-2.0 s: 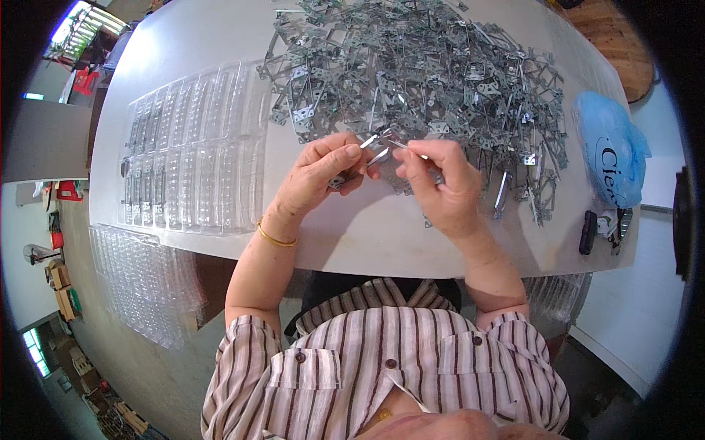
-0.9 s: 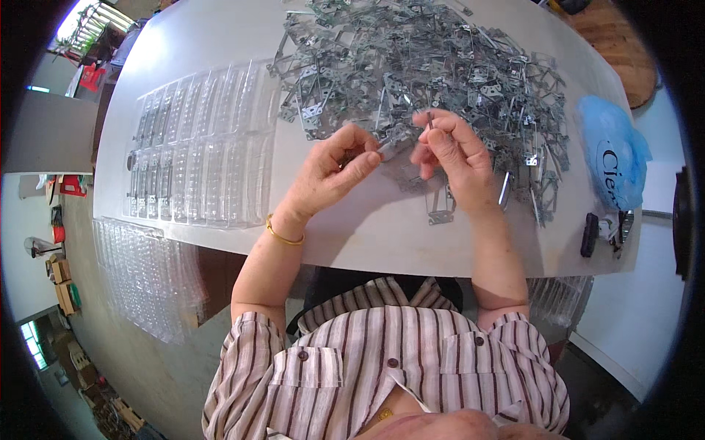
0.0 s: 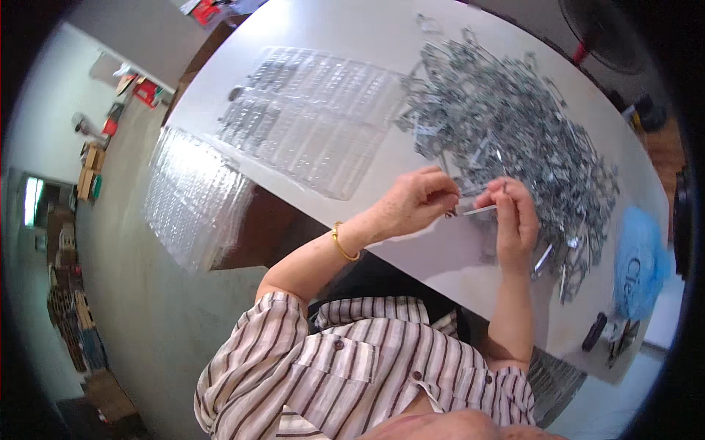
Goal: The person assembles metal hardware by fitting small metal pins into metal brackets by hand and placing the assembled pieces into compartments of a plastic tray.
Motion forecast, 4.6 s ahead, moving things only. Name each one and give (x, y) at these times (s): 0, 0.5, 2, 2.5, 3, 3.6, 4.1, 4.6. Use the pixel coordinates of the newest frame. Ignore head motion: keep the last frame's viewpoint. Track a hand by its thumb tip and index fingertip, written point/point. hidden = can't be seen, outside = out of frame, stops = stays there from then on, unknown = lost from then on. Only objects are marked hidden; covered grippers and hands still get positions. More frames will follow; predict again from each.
metal hinge bracket: (471, 206) (328, 110) (298, 77) stops
thin metal pin tool: (504, 188) (460, 208) (447, 219) hidden hidden hidden hidden hidden
left hand: (456, 200)/(455, 196) (325, 105)/(325, 108) (324, 46)/(334, 88) (63, 361)/(284, 419) (123, 334)/outside (151, 323)/outside (166, 326)/outside (216, 273)/(390, 424)
right hand: (504, 198)/(498, 193) (464, 217)/(463, 215) (449, 228)/(450, 229) (455, 212)/(455, 216) (449, 211)/(451, 216) stops

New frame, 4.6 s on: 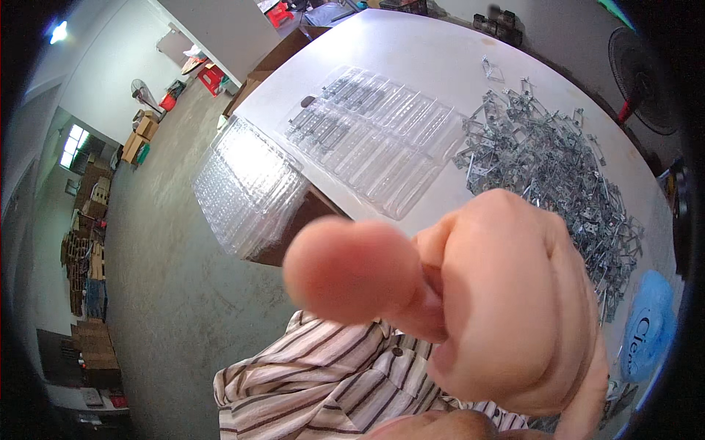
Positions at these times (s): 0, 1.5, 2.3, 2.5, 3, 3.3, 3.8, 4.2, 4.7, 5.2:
thin metal pin tool: hidden hidden (454, 254) (446, 261) (450, 256) (450, 257) (465, 245) (531, 219) (516, 228) (518, 223)
metal hinge bracket: hidden hidden hidden hidden hidden (474, 145) (483, 142) (511, 217) (503, 235) (506, 229)
left hand: (318, 233)/(438, 367) (444, 109)/(471, 186) (434, 128)/(437, 165) (456, 158)/(452, 165) (484, 172)/(467, 164) (478, 165)/(468, 164) (470, 142)/(472, 151) (496, 210)/(495, 211) (504, 218)/(506, 210) (515, 210)/(515, 213)
right hand: (478, 245)/(479, 249) (473, 245)/(471, 249) (459, 259)/(461, 260) (450, 268)/(454, 266) (453, 266)/(457, 262) (454, 266)/(458, 262) (465, 257)/(467, 257) (529, 231)/(527, 223) (518, 237)/(516, 236) (521, 234)/(527, 233)

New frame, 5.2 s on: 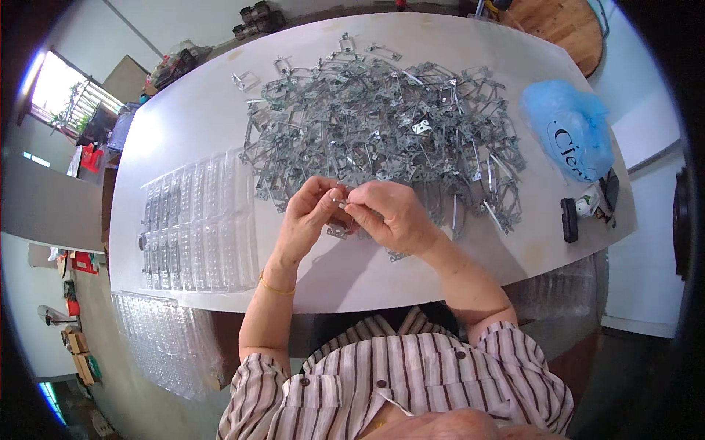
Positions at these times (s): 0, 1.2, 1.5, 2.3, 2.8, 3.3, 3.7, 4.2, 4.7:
thin metal pin tool: (343, 202) (353, 196) (355, 200) (342, 204) (359, 190) (350, 199) (352, 199) (353, 202) (375, 193)
metal hinge bracket: (339, 214) (333, 202) (333, 201) (332, 210) (326, 202) (324, 209) (328, 204) (338, 211) (339, 221)
left hand: (335, 190)/(342, 190) (323, 193)/(329, 187) (328, 197)/(332, 187) (339, 223)/(337, 207) (314, 193)/(325, 190) (318, 198)/(325, 192) (324, 203)/(324, 197) (333, 216)/(332, 207) (334, 217)/(344, 209)
right hand: (354, 209)/(359, 203) (361, 200)/(362, 199) (361, 202)/(363, 201) (350, 205)/(354, 208) (362, 195)/(363, 197) (356, 203)/(358, 203) (357, 203)/(358, 198) (356, 203)/(352, 202) (372, 187)/(374, 188)

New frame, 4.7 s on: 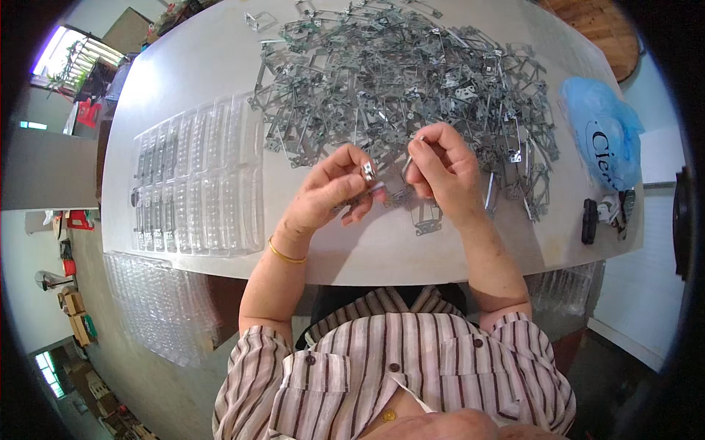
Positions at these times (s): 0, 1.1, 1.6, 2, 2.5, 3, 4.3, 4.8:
thin metal pin tool: (412, 157) (386, 166) (377, 163) (381, 164) (399, 149) (397, 153) (422, 129) (390, 156)
metal hinge bracket: (367, 185) (367, 173) (352, 159) (365, 165) (364, 158) (366, 157) (387, 173) (356, 158)
left hand: (363, 181)/(372, 171) (371, 189)/(373, 142) (349, 175)/(344, 130) (346, 156)/(366, 165) (344, 149)/(354, 167) (342, 151)/(362, 158) (355, 172)/(359, 188) (332, 149)/(342, 166)
right hand: (411, 151)/(411, 152) (395, 165)/(399, 168) (394, 160)/(389, 164) (390, 167)/(398, 162) (406, 151)/(411, 148) (403, 156)/(410, 152) (423, 132)/(414, 139) (396, 159)/(395, 162)

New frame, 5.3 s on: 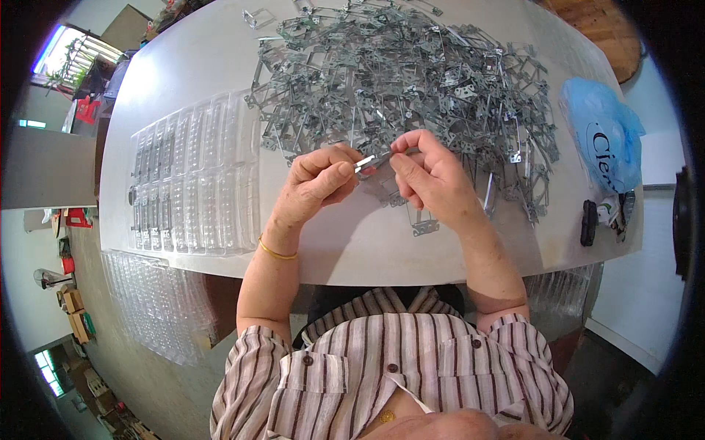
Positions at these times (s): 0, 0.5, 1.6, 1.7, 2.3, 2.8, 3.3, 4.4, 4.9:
thin metal pin tool: (394, 153) (404, 186) (388, 155) (387, 154) (416, 132) (427, 141) (431, 152) (348, 234) (347, 233)
metal hinge bracket: (370, 164) (372, 178) (374, 161) (374, 162) (382, 157) (390, 156) (400, 168) (174, 214) (181, 216)
left hand: (350, 163)/(358, 177) (354, 173)/(357, 191) (356, 159)/(364, 172) (360, 163)/(366, 174) (356, 162)/(360, 168) (357, 157)/(359, 145) (382, 166)/(382, 167) (164, 225)/(168, 228) (170, 220)/(173, 224)
right hand: (398, 156)/(397, 158) (405, 156)/(396, 169) (395, 160)/(399, 160) (396, 161)/(395, 165) (418, 146)/(411, 146) (423, 155)/(419, 143) (441, 156)/(436, 139) (347, 239)/(347, 234) unknown

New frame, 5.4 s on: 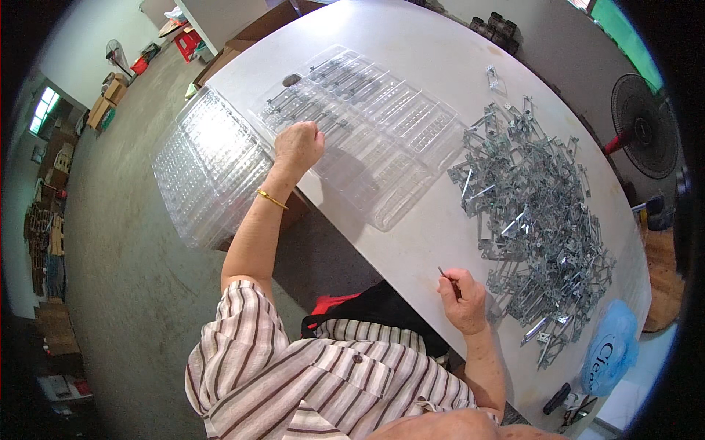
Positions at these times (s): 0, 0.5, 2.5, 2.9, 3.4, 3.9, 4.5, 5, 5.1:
thin metal pin tool: (446, 277) (444, 277) (426, 279) (427, 279) (427, 279) (427, 276) (427, 275) (443, 267) (465, 263)
metal hinge bracket: hidden hidden hidden hidden hidden hidden (551, 180) (538, 179) (537, 194)
left hand: (321, 135)/(313, 138) (365, 143)/(359, 142) (501, 225)/(493, 219) (522, 219)/(521, 214) (513, 216)/(519, 215) (537, 203)/(536, 199) (549, 200)/(545, 185) (548, 187)/(543, 176) (540, 195)/(538, 188)
right hand: (444, 279)/(449, 275) (442, 281)/(448, 277) (432, 290)/(439, 288) (432, 290)/(440, 288) (431, 290)/(440, 288) (430, 288)/(440, 285) (429, 285)/(436, 284) (444, 282)/(448, 276) (461, 277)/(465, 271)

